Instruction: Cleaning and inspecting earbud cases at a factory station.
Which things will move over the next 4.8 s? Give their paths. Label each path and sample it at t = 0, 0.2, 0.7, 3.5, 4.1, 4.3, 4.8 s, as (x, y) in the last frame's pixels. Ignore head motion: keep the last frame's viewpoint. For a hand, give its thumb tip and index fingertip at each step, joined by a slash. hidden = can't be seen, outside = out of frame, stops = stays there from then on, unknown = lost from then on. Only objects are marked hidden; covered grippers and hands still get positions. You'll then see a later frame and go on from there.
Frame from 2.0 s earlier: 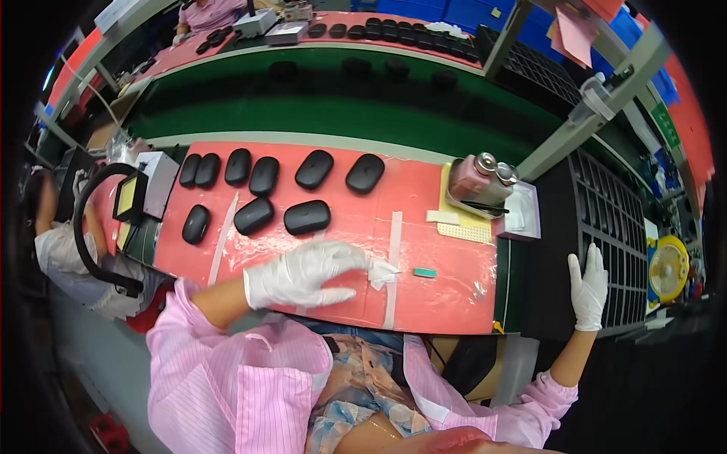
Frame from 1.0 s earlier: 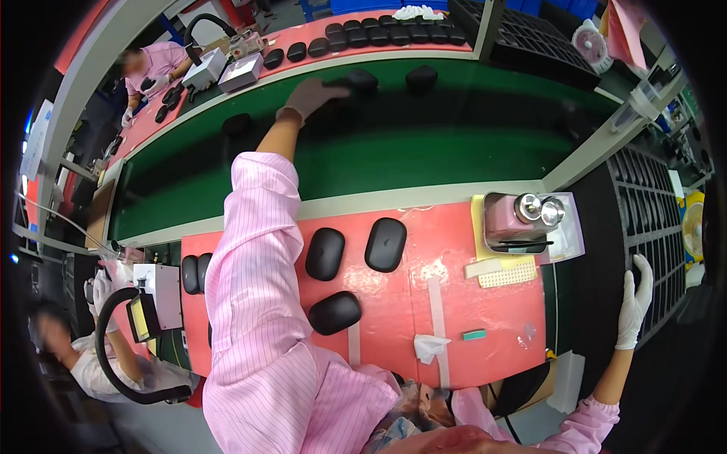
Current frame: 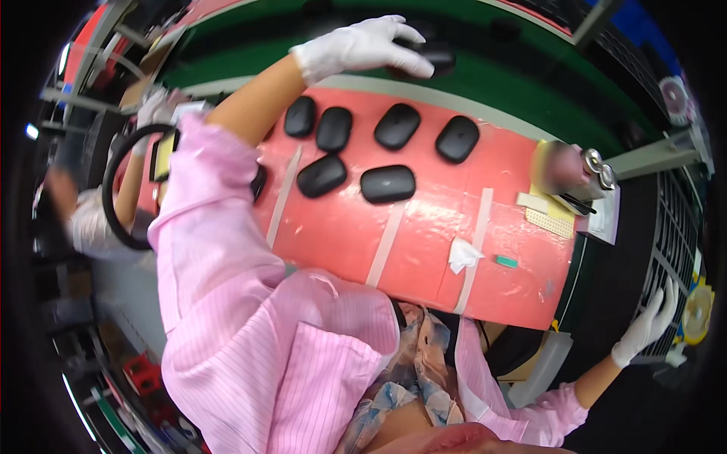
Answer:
black earbud case: (427, 61) (328, 229) (401, 238) (206, 245) (237, 299) (268, 273) (381, 264)
black earbud case: (413, 33) (328, 162) (297, 225) stops
small white wiping cloth: (463, 255) (463, 255) hidden (433, 257) (603, 158) (596, 156) (405, 281)
left hand: (424, 78)/(415, 47) (319, 255)/(330, 195) (394, 270)/(390, 222) (196, 250)/(211, 236) (200, 289)/(247, 271) (233, 287)/(272, 227) (321, 251)/(417, 221)
right hand: (661, 291)/(667, 277) (599, 279)/(606, 249) (424, 287)/(424, 263) (443, 267)/(435, 252) (606, 165)/(606, 156) (603, 163)/(600, 151) (443, 286)/(420, 279)

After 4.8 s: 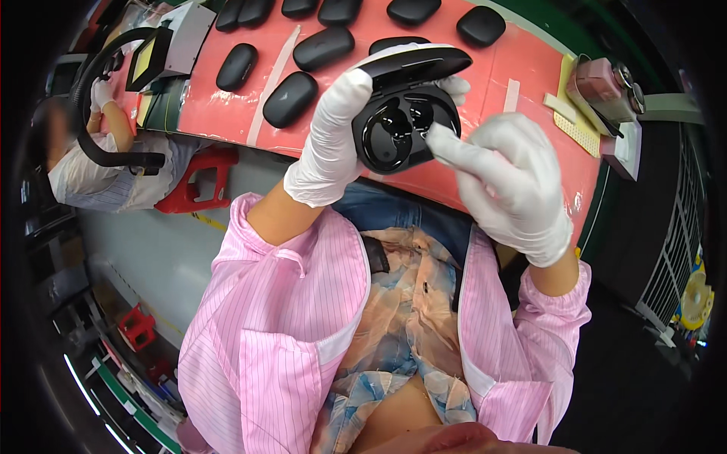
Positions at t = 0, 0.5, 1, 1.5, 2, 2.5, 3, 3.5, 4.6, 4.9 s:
black earbud case: (406, 116) (404, 136) (398, 139) (404, 137) (428, 147) (439, 158) (433, 159) (455, 141) (427, 151) (421, 119)
small white wiping cloth: (438, 138) (451, 117) (444, 158) (437, 157) (450, 128) (514, 131) (478, 137) (440, 150) (472, 109) (422, 178)
left hand: (332, 56)/(455, 61) (355, 93)/(442, 84) (367, 98)/(436, 80) (364, 89)/(450, 90) (400, 69)/(459, 109) (416, 93)/(457, 112) (417, 124)/(448, 141) (434, 166)/(446, 93) (421, 120)/(445, 123) (388, 86)/(417, 90)
right hand: (483, 159)/(459, 138) (485, 141)/(464, 115) (472, 166)/(450, 154) (473, 169)/(444, 152) (481, 146)/(457, 123) (515, 143)/(514, 126) (480, 160)/(475, 130) (450, 176)/(446, 154) (483, 134)/(468, 105) (433, 194)/(419, 179)

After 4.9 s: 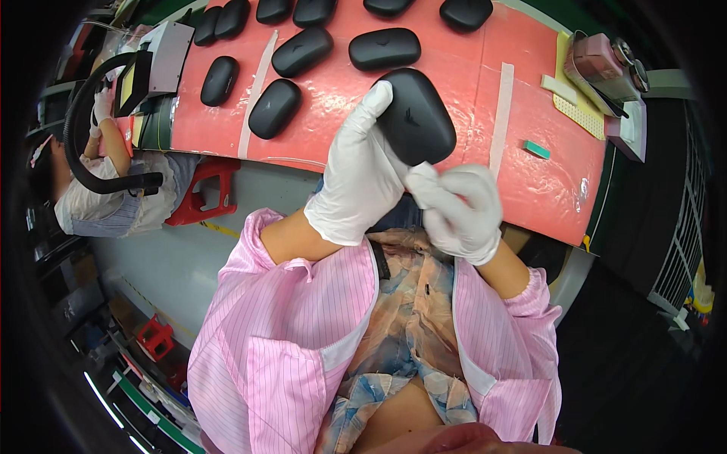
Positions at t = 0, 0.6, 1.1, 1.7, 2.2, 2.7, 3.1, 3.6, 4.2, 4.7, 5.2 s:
black earbud case: (415, 117) (395, 117) (403, 121) (408, 134) (410, 128) (427, 130) (423, 114) (421, 111) (593, 141) (595, 151) (595, 151)
black earbud case: (384, 49) (384, 49) (384, 49) (384, 49) (384, 49) (384, 49) (384, 49) (384, 49) (384, 49) (460, 134) (478, 159)
small white wiping cloth: (421, 178) (509, 136) (471, 126) (415, 203) (461, 175) (431, 169) (478, 169) (467, 154) (473, 161) hidden hidden
left hand: (375, 84)/(407, 85) (359, 45)/(472, 60) (362, 61)/(434, 80) (380, 73)/(441, 97) (369, 59)/(451, 87) (400, 64)/(459, 97) (363, 33)/(463, 60) (366, 37)/(454, 56) (383, 75)/(381, 14) (467, 176)/(479, 112) (470, 224)/(474, 135)
right hand: (435, 194)/(418, 181) (492, 161)/(508, 124) (476, 142)/(469, 123) (446, 206)/(417, 192) (476, 185)/(458, 171) (453, 185)/(431, 170) (494, 173)/(481, 158) (483, 168)/(478, 141) (600, 150)/(606, 136) (469, 200)/(493, 129) (563, 166)/(515, 120)

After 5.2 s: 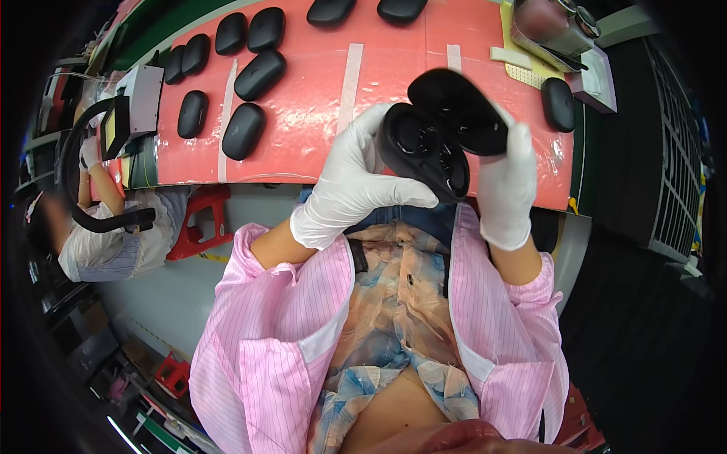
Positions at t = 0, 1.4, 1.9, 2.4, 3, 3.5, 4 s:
black earbud case: (437, 138) (182, 194) (217, 206) (297, 135) (310, 115) (317, 117) (338, 145)
small white wiping cloth: hidden (426, 133) (405, 120) (370, 122) (567, 6) (368, 100) (366, 119)
left hand: (433, 199)/(422, 115) (179, 185)/(182, 187) (157, 223)/(201, 170) (183, 140)/(302, 68) (196, 108)/(297, 49) (208, 107)/(308, 39) (248, 112)/(353, 74)
right hand: (515, 122)/(463, 92) (441, 140)/(425, 126) (420, 132)/(409, 118) (408, 128)/(374, 117) (572, 5)/(573, 0) (410, 115)/(372, 100) (410, 118)/(373, 115)

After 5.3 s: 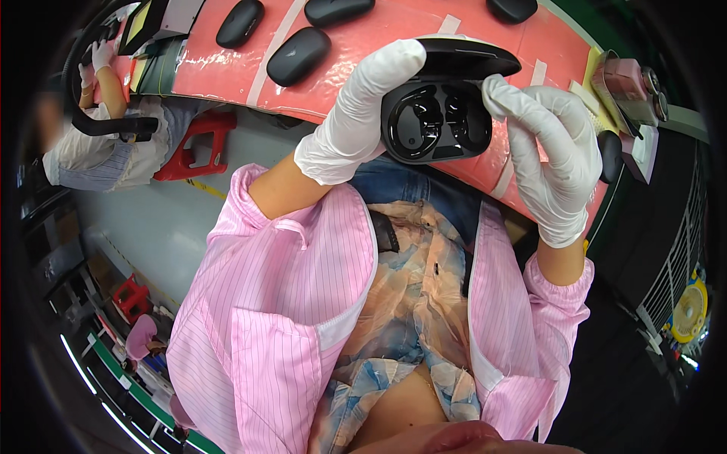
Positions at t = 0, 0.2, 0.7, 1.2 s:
black earbud case: (438, 110) (437, 105) (434, 89) (442, 97)
small white wiping cloth: (493, 95) (462, 137) (518, 119) (530, 106)
left hand: (377, 37)/(468, 52) (408, 33)/(488, 55) (358, 12)/(452, 35) (431, 62)/(457, 72)
right hand: (507, 117)/(498, 89) (491, 152)/(470, 139) (522, 133)/(516, 117) (530, 114)/(528, 99)

